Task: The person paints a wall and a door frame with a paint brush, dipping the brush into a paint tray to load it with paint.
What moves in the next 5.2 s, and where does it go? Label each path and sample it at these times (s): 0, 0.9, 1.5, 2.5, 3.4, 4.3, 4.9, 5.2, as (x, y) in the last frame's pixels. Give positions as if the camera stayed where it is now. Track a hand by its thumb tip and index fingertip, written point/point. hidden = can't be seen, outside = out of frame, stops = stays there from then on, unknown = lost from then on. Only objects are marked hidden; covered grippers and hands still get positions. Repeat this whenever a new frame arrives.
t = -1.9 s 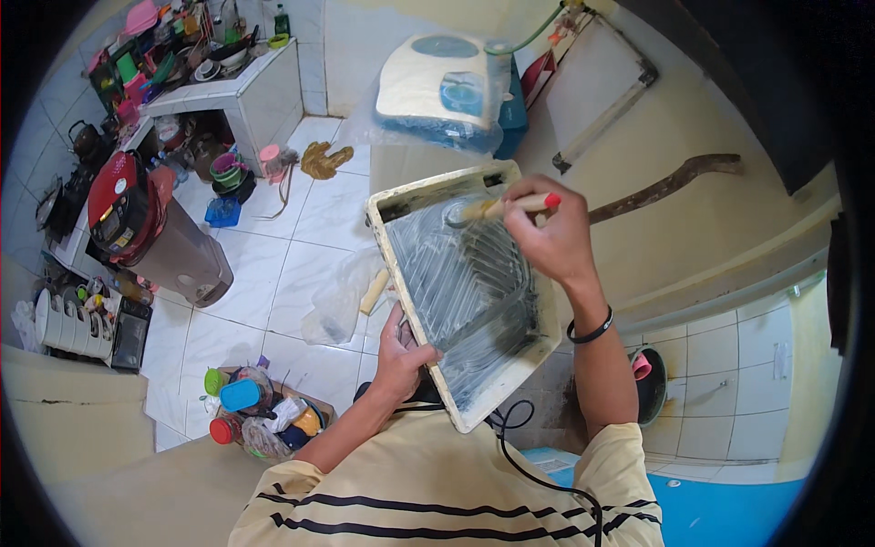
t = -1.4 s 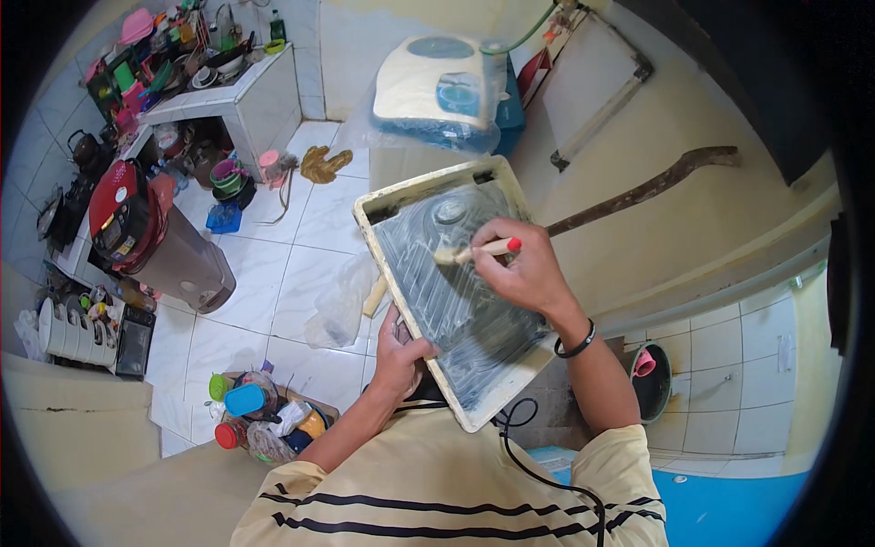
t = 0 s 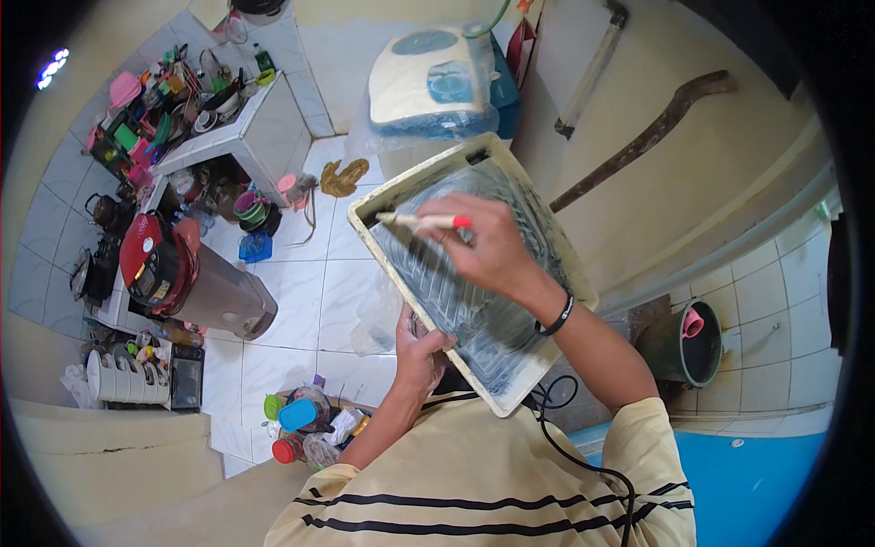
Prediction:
paint brush with red-tipped wooden handle: (422, 220) (447, 294) (456, 284) (497, 216) (466, 274) (533, 199) (486, 193) (536, 178)
paint tray with cream-coated rim: (470, 271) (471, 268) (462, 260) (442, 245) (441, 240) (429, 244) stops
left hand: (447, 337)/(431, 291) (440, 336)/(427, 293) (432, 329)/(423, 287) (418, 317)/(403, 274) (423, 312)/(401, 269) (401, 324)/(386, 280) (412, 328)/(393, 287) (416, 330)/(394, 285)
right hand: (428, 230)/(424, 215) (449, 306)/(448, 293) (457, 295)/(458, 281) (497, 230)/(493, 219) (469, 285)/(466, 268) (539, 199)/(535, 193) (486, 188)/(480, 192) (535, 168)/(535, 177)

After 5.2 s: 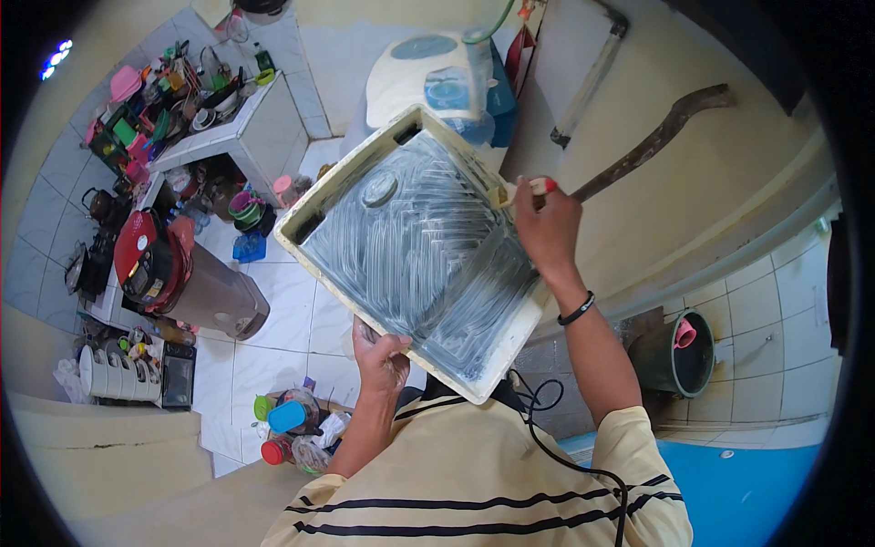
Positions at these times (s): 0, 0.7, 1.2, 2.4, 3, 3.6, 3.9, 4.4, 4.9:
paint brush with red-tipped wooden handle: (525, 190) (500, 184) (466, 189) (474, 162) (645, 187) hidden (808, 227) (789, 219) (771, 232)
paint tray with cream-coated rim: (417, 250) (421, 252) (420, 254) (420, 259) (438, 257) (441, 258) (439, 256) (465, 263) (518, 267)
left hand: (400, 341)/(380, 294) (403, 337)/(386, 295) (408, 342)/(388, 292) (405, 342)/(387, 295) (378, 322)/(373, 292) (379, 312)/(378, 283) (374, 308)/(373, 285) (397, 318)/(393, 300) (452, 340)/(446, 292)
right hand: (524, 179)/(525, 188) (501, 176)/(492, 186) (465, 183)/(463, 189) (479, 152)/(472, 165) (685, 209)/(660, 186) unknown

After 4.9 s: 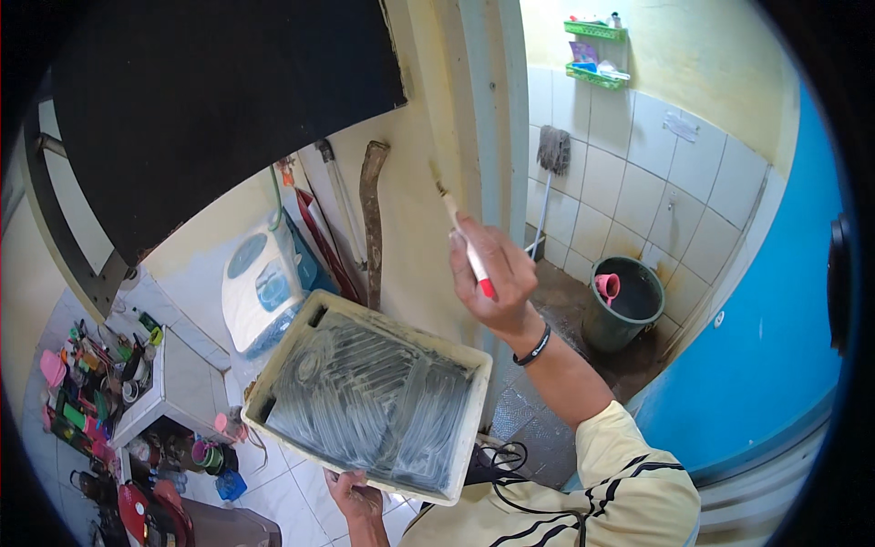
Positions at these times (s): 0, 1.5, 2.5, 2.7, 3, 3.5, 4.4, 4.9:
paint brush with red-tipped wooden handle: (461, 228) (471, 260) (486, 316) (485, 317) (488, 318) (511, 361) (455, 406) (506, 451)
paint tray with cream-coated rim: (369, 398) (402, 422) (377, 477) (378, 478) (383, 472) (381, 483) (340, 511) (359, 521)
left hand: (356, 473)/(336, 445) (387, 490)/(364, 464) (359, 530)/(360, 532) (359, 531)/(360, 533) (364, 523)/(365, 514) (364, 531)/(369, 525) outside (362, 544)/(367, 546)
right hand: (453, 237)/(465, 208) (464, 268)/(469, 246) (487, 326)/(490, 307) (486, 330)/(489, 310) (490, 330)/(494, 312) (513, 385)/(510, 360) (463, 412)/(441, 393) (511, 451)/(499, 441)

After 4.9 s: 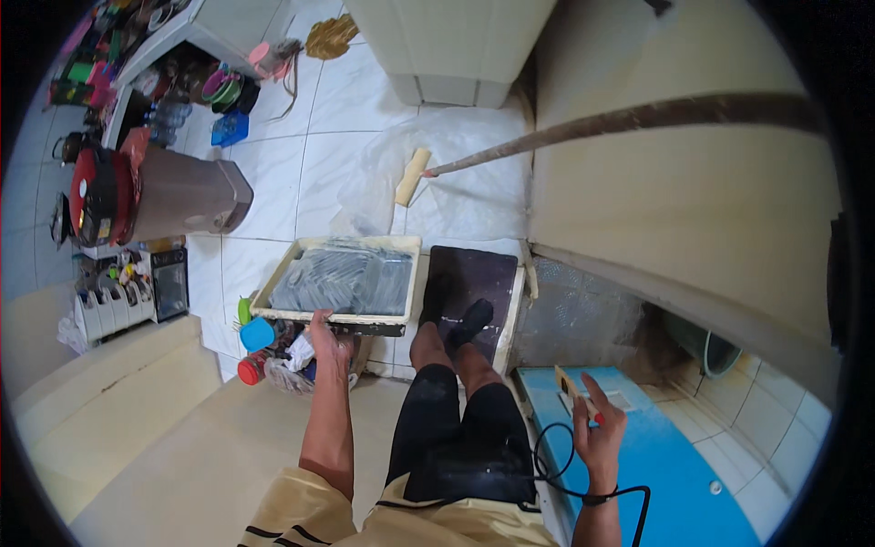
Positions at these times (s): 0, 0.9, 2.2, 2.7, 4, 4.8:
paint brush with red-tipped wooden handle: (577, 398) (570, 357) (569, 347) (604, 345) (682, 322) (792, 390)
paint tray with cream-coated rim: (342, 282) (340, 195) (363, 206) stops
left hand: (325, 308)/(328, 311) (346, 225)/(340, 228) (380, 263)/(375, 265) (415, 371)/(409, 374) (371, 312)/(368, 320) (374, 289)/(374, 307)
right hand: (579, 403)/(584, 378) (575, 359)/(576, 349) (573, 351)/(574, 345) (609, 344)/(609, 341) (676, 336)/(685, 316) (773, 381)/(807, 399)

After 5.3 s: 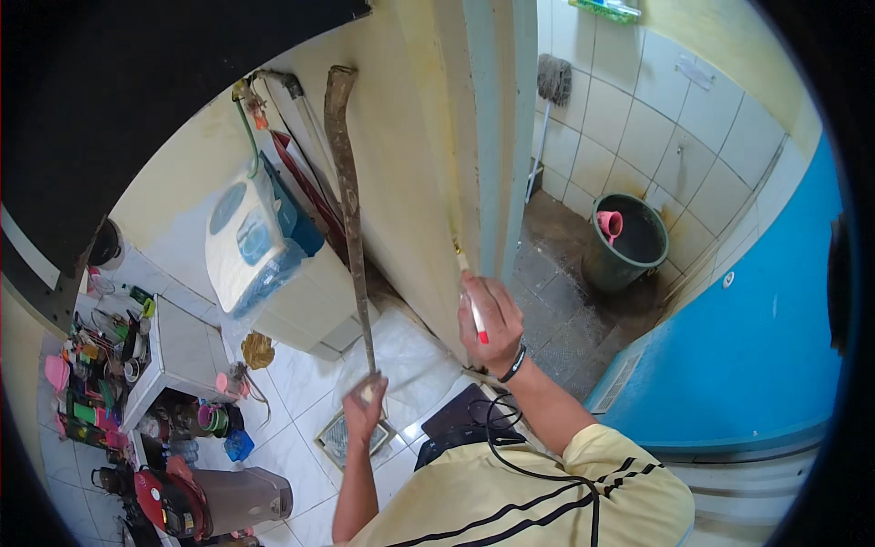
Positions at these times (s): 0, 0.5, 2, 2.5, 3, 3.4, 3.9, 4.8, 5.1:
paint brush with red-tipped wooden handle: (469, 283) (467, 286) (511, 212) (515, 210) (490, 160) (487, 156) (460, 185) (482, 259) (502, 283)
left hand: (384, 380)/(377, 375) (382, 120)/(369, 108) (350, 6)/outside unknown
right hand: (467, 297)/(469, 273) (470, 299)/(469, 277) (515, 225)/(518, 204) (515, 220)/(522, 200) (501, 173)/(501, 155) (496, 168)/(500, 146) (479, 228)/(442, 193) (494, 257)/(497, 250) (509, 285)/(510, 280)

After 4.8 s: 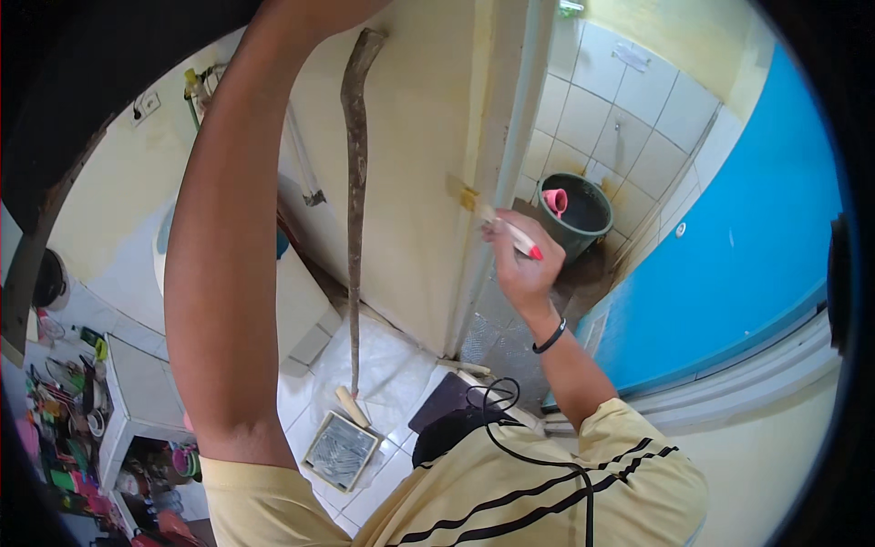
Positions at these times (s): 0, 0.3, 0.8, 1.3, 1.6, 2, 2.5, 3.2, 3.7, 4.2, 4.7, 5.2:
paint brush with red-tipped wooden handle: (494, 219) (519, 237) (534, 258) (475, 248) (483, 248) (490, 262) (499, 245) (488, 234) (508, 226) (513, 234) (493, 223) (498, 225)
left hand: outside outside (427, 145)/(399, 131) (400, 148)/(403, 145) (391, 155)/(392, 153) (393, 151)/(400, 138) (469, 246)/(419, 208) (467, 356)/(454, 340) (462, 379)/(448, 365) (460, 377)/(444, 363) (437, 359)/(427, 345) (434, 360)/(428, 348)
right hand: (505, 215)/(507, 209) (526, 238)/(526, 233) (538, 262)/(540, 254) (473, 256)/(480, 241) (479, 262)/(487, 246) (493, 276)/(497, 262) (500, 257)/(505, 242) (495, 240)/(490, 227) (514, 235)/(509, 221) (521, 235)/(514, 224) (505, 229)/(499, 220) (506, 237)/(507, 224)

